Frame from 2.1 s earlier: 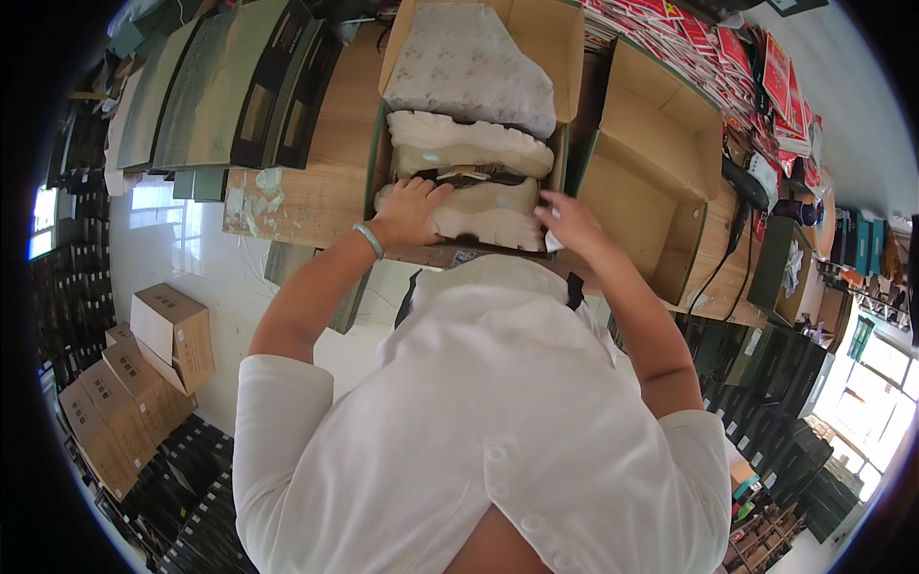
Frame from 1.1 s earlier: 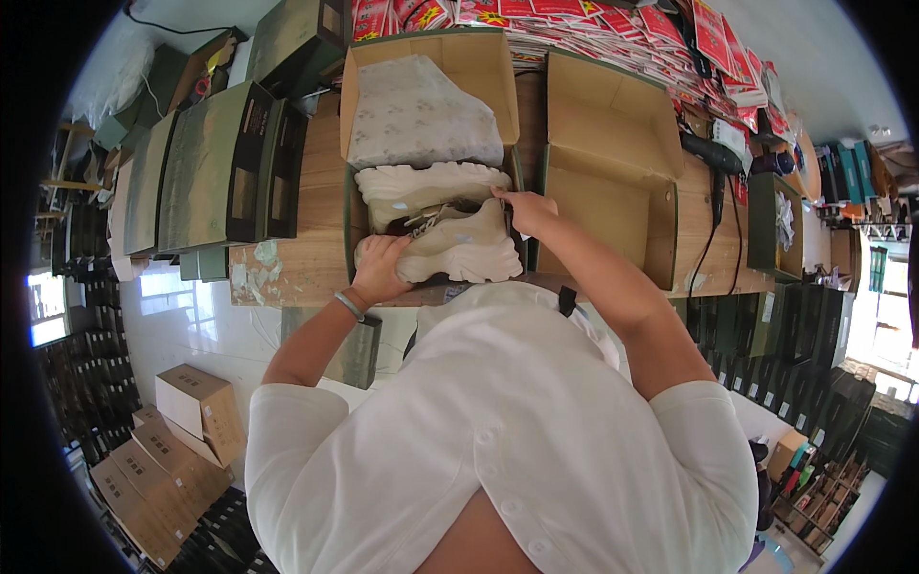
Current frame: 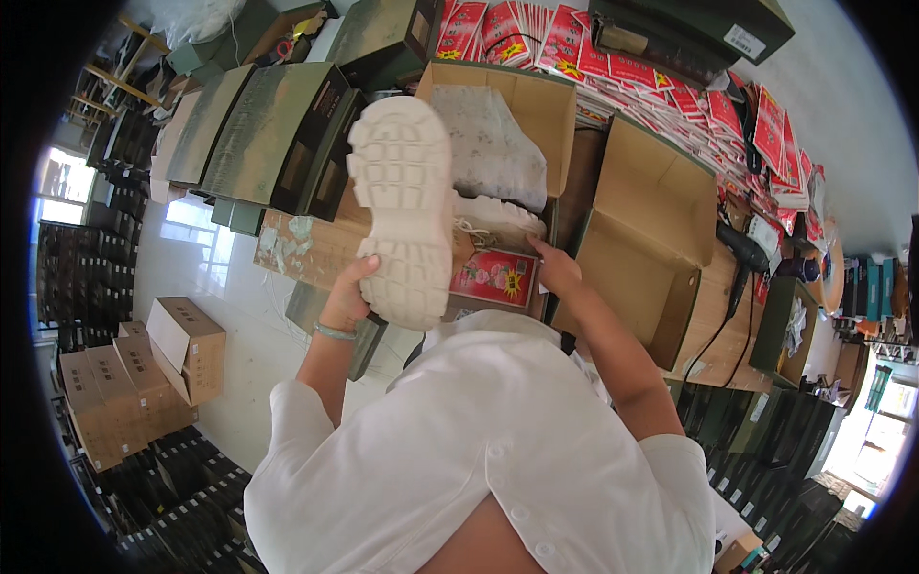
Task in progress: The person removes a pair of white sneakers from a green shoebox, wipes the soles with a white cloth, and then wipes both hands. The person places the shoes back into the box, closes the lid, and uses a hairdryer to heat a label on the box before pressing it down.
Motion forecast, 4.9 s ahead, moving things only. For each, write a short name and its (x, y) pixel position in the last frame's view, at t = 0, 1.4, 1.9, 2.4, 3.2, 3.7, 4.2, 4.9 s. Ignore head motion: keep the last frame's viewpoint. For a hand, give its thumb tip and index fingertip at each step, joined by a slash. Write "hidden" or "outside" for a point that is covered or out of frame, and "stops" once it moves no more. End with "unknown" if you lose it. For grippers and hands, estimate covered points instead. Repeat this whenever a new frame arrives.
cream chunky sneaker: (405, 212) (512, 254) (498, 248) (496, 241) (460, 193) (489, 199) (488, 200) (491, 207)
white wiping cloth: (543, 287) (581, 286) (580, 279) (583, 279) (588, 262) (513, 267) (515, 273) (531, 277)
left hand: (375, 261)/(400, 243) (450, 328)/(451, 255) (450, 317)/(447, 254) (447, 302)/(447, 250) (410, 227)/(467, 207) (457, 243)/(459, 223) (465, 249)/(460, 224) (459, 253)/(473, 236)
right hand: (535, 262)/(530, 237) (600, 233)/(578, 230) (600, 230)/(574, 228) (602, 231)/(576, 227) (611, 237)/(598, 227) (529, 262)/(513, 254) (532, 268)/(518, 251) (541, 293)/(517, 261)

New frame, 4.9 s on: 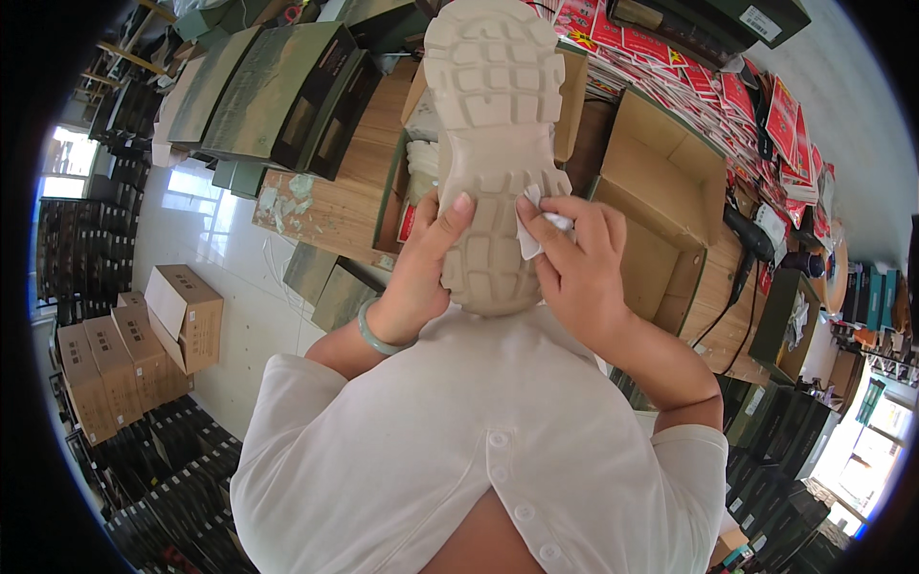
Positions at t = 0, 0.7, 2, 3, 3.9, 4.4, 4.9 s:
cream chunky sneaker: (495, 154) (505, 183) (505, 184) (508, 178) (438, 146) hidden hidden
white wiping cloth: (534, 227) (546, 253) (538, 242) (560, 235) (631, 245) (623, 254) (622, 256)
left hand: (460, 195)/(475, 186) (477, 215)/(475, 209) (477, 220)/(478, 210) (481, 227)/(477, 210) (370, 187)/(432, 168) unknown
right hand: (544, 247)/(521, 207) (560, 269)/(527, 232) (561, 255)/(532, 232) (577, 256)/(552, 236) (633, 243)/(633, 247) (624, 252)/(629, 248) (621, 254)/(626, 248)

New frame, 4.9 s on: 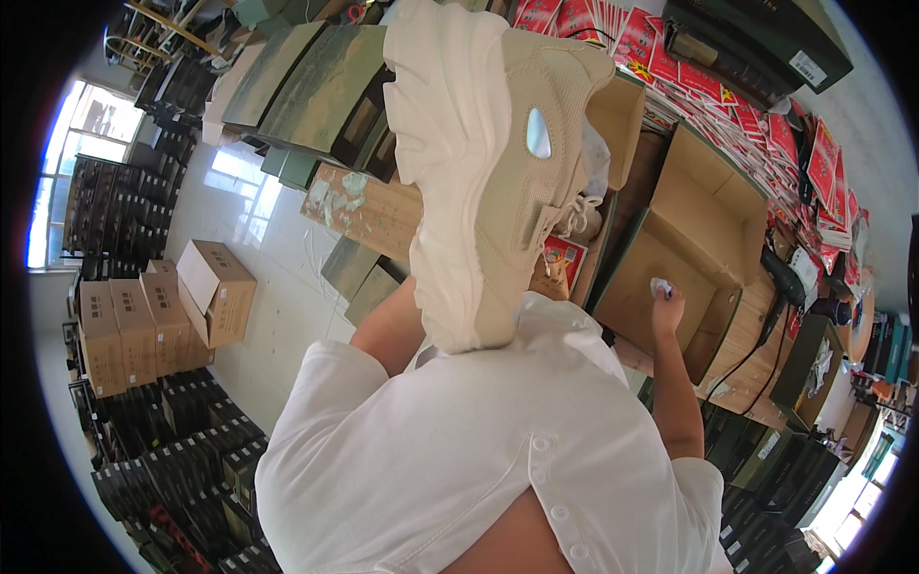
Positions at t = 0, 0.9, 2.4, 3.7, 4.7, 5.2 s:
cream chunky sneaker: hidden hidden (586, 187) (510, 235) (527, 241) (503, 252)
right hand: (660, 287)/(665, 281) (540, 282)/(554, 235) (576, 289)/(546, 231) (543, 292)/(550, 225) (591, 270)/(610, 245) (641, 287)/(650, 286)

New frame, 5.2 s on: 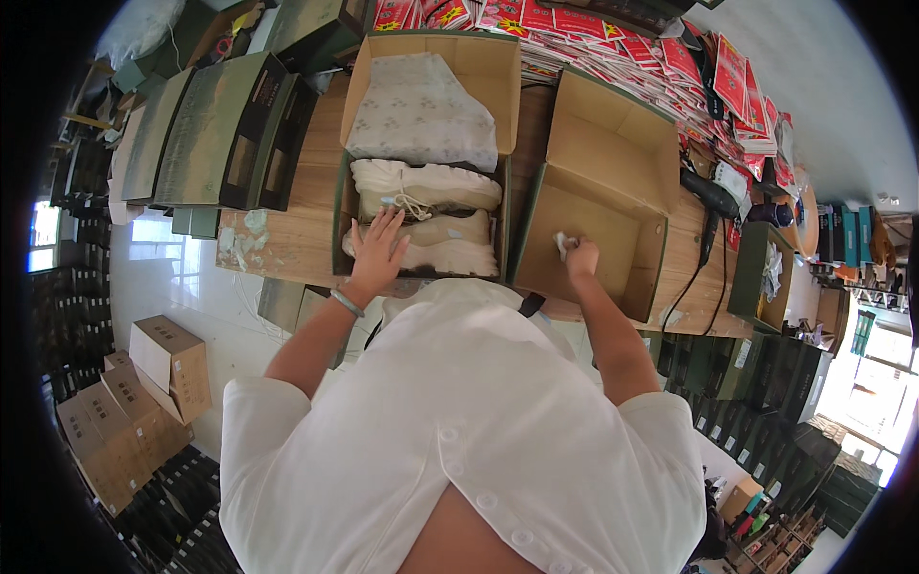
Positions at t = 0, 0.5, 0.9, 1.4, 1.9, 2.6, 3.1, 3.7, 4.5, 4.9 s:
white wiping cloth: (564, 244) (514, 210) (474, 212) (460, 208) (482, 229) (495, 226) (510, 194) (491, 188) (550, 188) (550, 198)
left hand: (407, 243)/(400, 215) (503, 221)/(505, 217) (430, 175)/(434, 165) (526, 222)/(514, 209) (493, 182)/(490, 132) (465, 146)/(470, 103) (498, 275)/(520, 235) (525, 250)/(536, 194) unknown
right hand: (562, 240)/(571, 236) (532, 205)/(531, 212) (525, 201)/(527, 193) (517, 208)/(488, 209) (496, 182)/(459, 155) (481, 171)/(459, 141) (531, 160)/(490, 146) (525, 160)/(474, 135) (579, 150)/(531, 112) (575, 150)/(525, 109)

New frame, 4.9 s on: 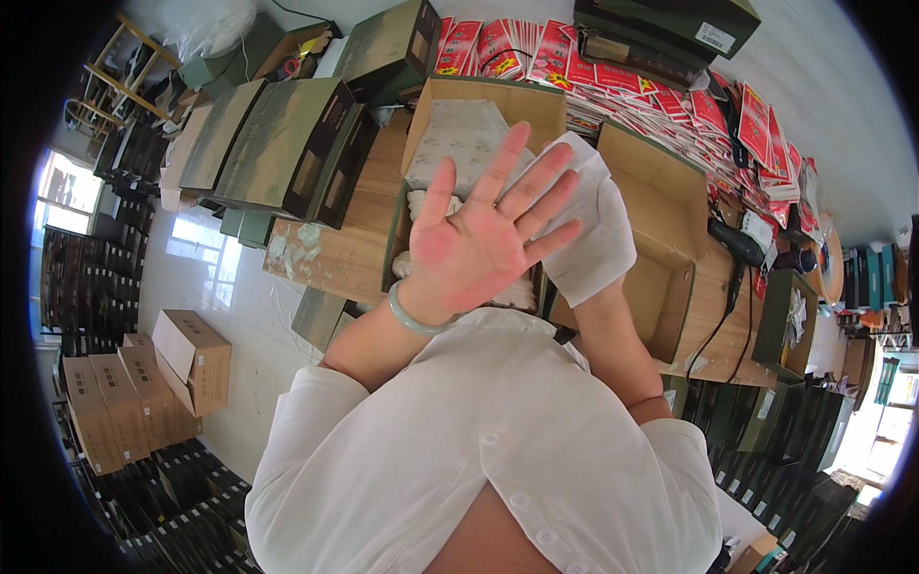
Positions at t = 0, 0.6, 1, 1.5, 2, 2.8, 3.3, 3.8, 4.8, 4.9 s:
white wiping cloth: (589, 227) (585, 238) (589, 205) (601, 212) (544, 226) (598, 208) (559, 209) (580, 211) (579, 193) (578, 192)
left hand: (443, 159)/(523, 129) (442, 170)/(475, 150) (564, 308)/(600, 326) (376, 185)/(441, 188) (423, 182)/(466, 208) (475, 219)/(533, 232) (477, 182)/(485, 187) (495, 194)/(533, 191) (442, 186)/(524, 152) (454, 183)/(539, 158)
right hand: (611, 188)/(571, 151) (609, 191)/(588, 196) (592, 166)/(579, 207) (625, 164)/(593, 162) (557, 189)/(519, 172) (621, 185)/(614, 199) (587, 192)/(538, 167) (595, 183)/(573, 201) (610, 184)/(575, 154) (610, 178)/(569, 148)

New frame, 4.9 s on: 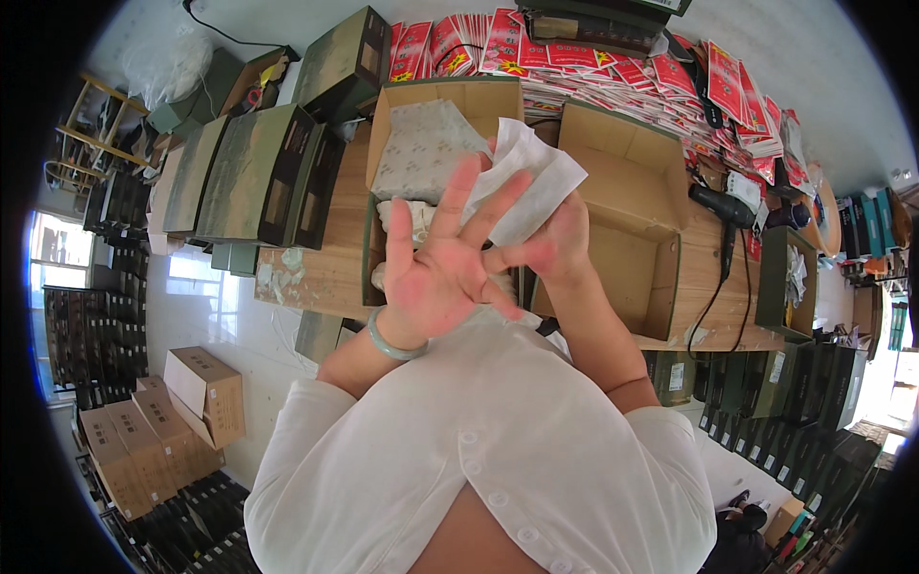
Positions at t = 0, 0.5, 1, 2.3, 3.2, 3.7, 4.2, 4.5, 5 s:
white wiping cloth: (527, 181) (527, 207) (570, 173) (515, 190) (510, 211) (602, 168) (566, 198) (551, 204) (550, 202)
left hand: (389, 196)/(469, 155) (487, 276)/(562, 270) (383, 267)/(529, 236) (439, 186)/(538, 178) (501, 270)/(484, 246) (504, 250)/(446, 145) (544, 288)/(532, 181) (554, 296)/(559, 210) (542, 309)/(543, 242)
right hand: (559, 161)/(512, 137) (538, 159)/(536, 191) (621, 145)/(582, 145) (559, 166)/(500, 144) (516, 172)/(527, 183) (644, 137)/(624, 143) (610, 154)/(558, 120) (605, 154)/(531, 119) (578, 166)/(549, 212)

